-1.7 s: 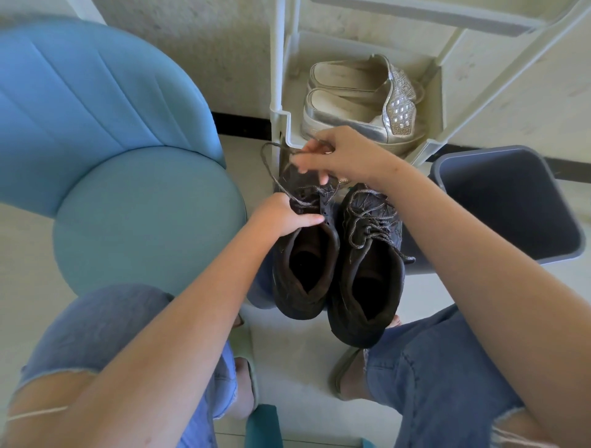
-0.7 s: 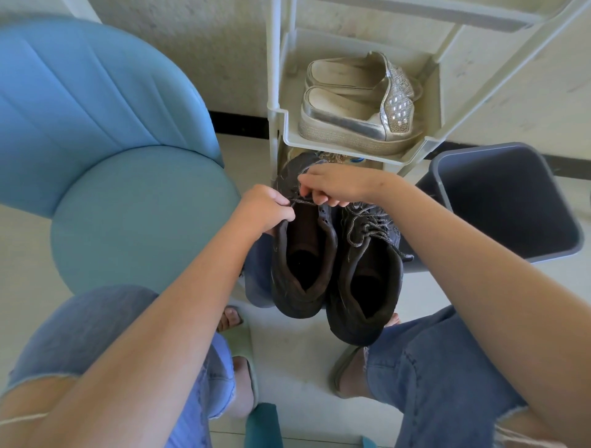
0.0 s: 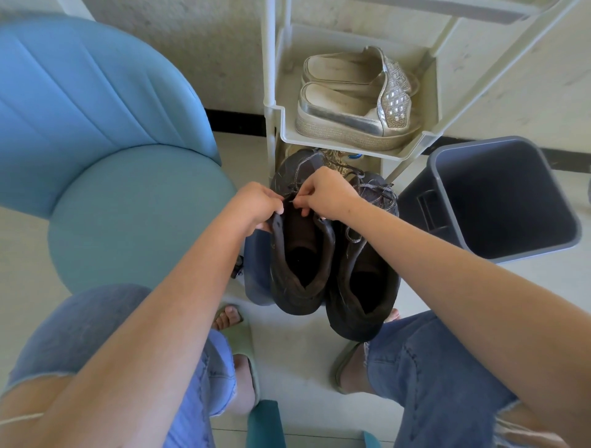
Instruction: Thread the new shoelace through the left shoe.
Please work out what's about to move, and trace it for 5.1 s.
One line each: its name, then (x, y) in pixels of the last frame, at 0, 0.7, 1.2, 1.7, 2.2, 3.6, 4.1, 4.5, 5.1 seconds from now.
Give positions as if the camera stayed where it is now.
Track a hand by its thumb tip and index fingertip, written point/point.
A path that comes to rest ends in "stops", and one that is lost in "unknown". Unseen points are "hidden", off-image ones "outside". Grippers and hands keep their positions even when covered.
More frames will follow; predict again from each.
dark gray shoelace: (291, 192) (292, 192) (291, 192) (299, 186) (301, 190) (297, 190) (299, 192) (303, 190) (298, 186)
left hand: (279, 211)/(285, 201) (278, 212)/(287, 205) (286, 199)/(288, 200) (242, 151)/(251, 153) (256, 163)/(257, 172) (208, 85)/(223, 92) (237, 122)/(215, 106) (333, 140)/(335, 131) (267, 176)/(261, 159)
right hand: (297, 198)/(296, 204) (294, 200)/(291, 205) (301, 211)/(298, 208) (323, 146)/(314, 149) (338, 185)/(335, 191) (346, 163)/(341, 160) (345, 151)/(334, 140) (329, 113)/(315, 116) (373, 86)/(357, 70)

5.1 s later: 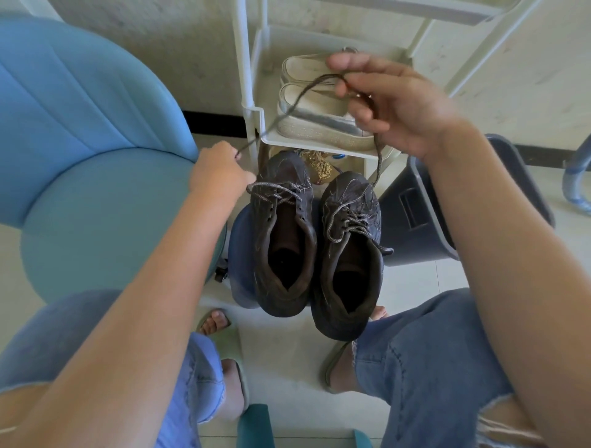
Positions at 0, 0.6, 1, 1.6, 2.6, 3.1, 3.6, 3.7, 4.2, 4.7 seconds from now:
dark gray shoelace: (277, 188) (282, 130) (283, 135) (288, 133) (257, 185) stops
left hand: (247, 178)/(241, 161) (312, 169)/(312, 184) (284, 159)/(283, 167) (282, 169)/(283, 180) (291, 223)/(258, 228) (290, 223)/(265, 217) (289, 225)/(264, 219) (291, 224)/(262, 224) (289, 225)/(258, 233) (294, 219)/(271, 226)
right hand: (347, 86)/(330, 71) (301, 134)/(296, 118) (274, 154)/(282, 176) (280, 156)/(281, 166) (274, 197)/(280, 203) (278, 197)/(288, 201) (284, 200)/(289, 201) (283, 200)/(290, 203) (284, 196)/(286, 196) (277, 205)/(282, 206)

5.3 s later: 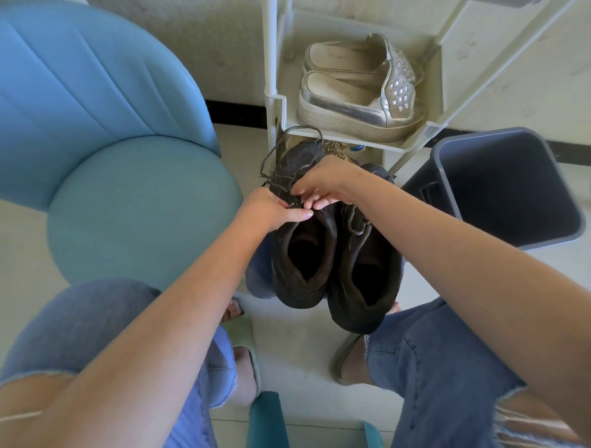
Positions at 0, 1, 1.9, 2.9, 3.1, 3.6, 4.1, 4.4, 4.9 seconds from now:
dark gray shoelace: (279, 176) (286, 179) (314, 189) (323, 176) (315, 176) (307, 190) (315, 177) (326, 171) (322, 182)
left hand: (315, 210)/(290, 208) (284, 203)/(281, 208) (304, 209)/(292, 207) (304, 216)/(302, 210) (307, 214)/(303, 207) (310, 214)/(304, 203) (309, 213)/(304, 206) (304, 211)/(296, 201) (303, 212)/(288, 215)
right hand: (295, 194)/(298, 195) (295, 200)/(315, 201) (344, 217)/(347, 218) (406, 54)/(406, 48) (339, 107)/(341, 108) (323, 189)/(319, 192) (329, 157)/(323, 157) (361, 128)/(356, 127) (365, 153)/(366, 152)

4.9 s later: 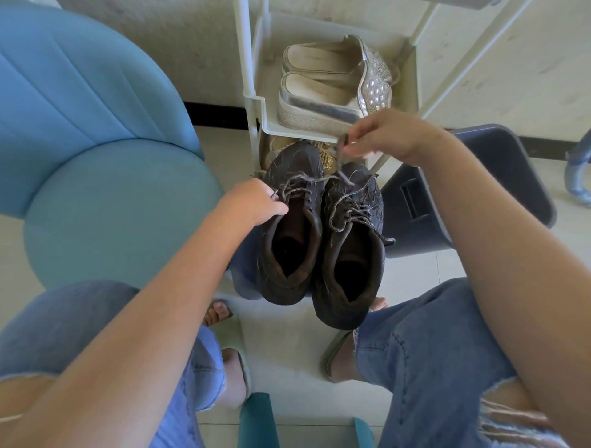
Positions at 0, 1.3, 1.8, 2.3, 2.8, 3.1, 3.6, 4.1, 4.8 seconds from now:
dark gray shoelace: (303, 181) (296, 182) (297, 182) (296, 183) (296, 181) (296, 182) (300, 185) (307, 203) (312, 209)
left hand: (285, 211)/(270, 214) (313, 211)/(313, 205) (313, 209)/(313, 204) (312, 213)/(311, 210) (312, 212)/(310, 204) (310, 227)/(308, 208) (306, 223)/(312, 209) (295, 216)/(306, 216) (316, 238)/(304, 242)
right hand: (343, 152)/(344, 150) (314, 202)/(313, 202) (316, 201)/(312, 201) (309, 205)/(310, 206) (314, 194)/(316, 197) (309, 200)/(317, 203) (312, 215)/(318, 218) (314, 264)/(344, 276) (326, 277)/(350, 287)

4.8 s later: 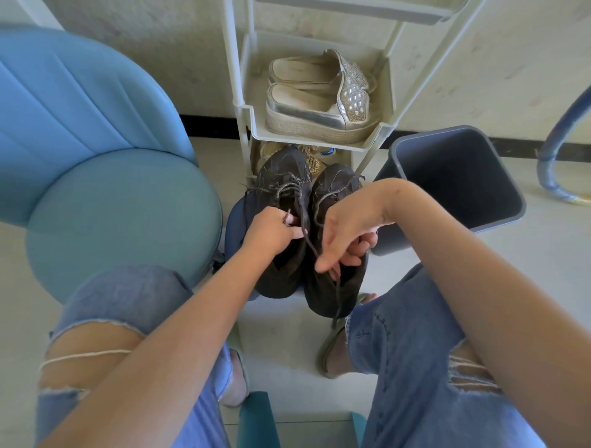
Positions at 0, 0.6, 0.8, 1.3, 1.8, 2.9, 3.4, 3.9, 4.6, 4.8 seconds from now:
dark gray shoelace: (297, 201) (289, 189) (287, 189) (286, 183) (293, 182) (286, 187) (284, 186) (281, 185) stops
left hand: (305, 232)/(293, 235) (303, 229)/(291, 234) (302, 228)/(294, 233) (282, 120)/(252, 67) (279, 170)/(278, 165) (296, 209)/(302, 206) (290, 210)/(297, 204) (286, 211)/(298, 203) (292, 209)/(298, 204) (293, 208)/(301, 204)
right hand: (313, 263)/(335, 271) (312, 234)/(322, 234) (304, 228)/(325, 234) (288, 133)/(277, 116) (306, 137)/(305, 134) (305, 177)/(305, 184) (308, 179)/(303, 186) (300, 182)/(300, 186) (300, 190)/(303, 187) (299, 190)/(303, 187)

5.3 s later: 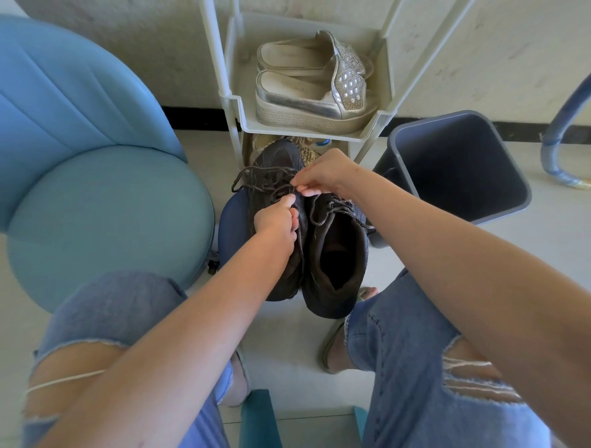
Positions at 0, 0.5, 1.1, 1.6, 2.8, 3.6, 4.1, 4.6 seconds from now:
dark gray shoelace: (273, 180) (273, 181) (274, 179) (272, 175) (272, 179) (268, 182) (255, 194) (282, 182)
left hand: (293, 204)/(296, 204) (299, 202)/(298, 208) (298, 201)/(298, 208) (295, 199)/(293, 209) (295, 200)/(297, 205) (289, 210)/(292, 208) (290, 214)/(296, 208) (269, 177)/(271, 190)
right hand: (297, 189)/(298, 185) (299, 187)/(302, 184) (299, 190)/(300, 187) (298, 184)/(298, 182) (299, 185)/(294, 184) (289, 200)/(287, 200) (218, 173)/(220, 179) (272, 153)/(279, 170)

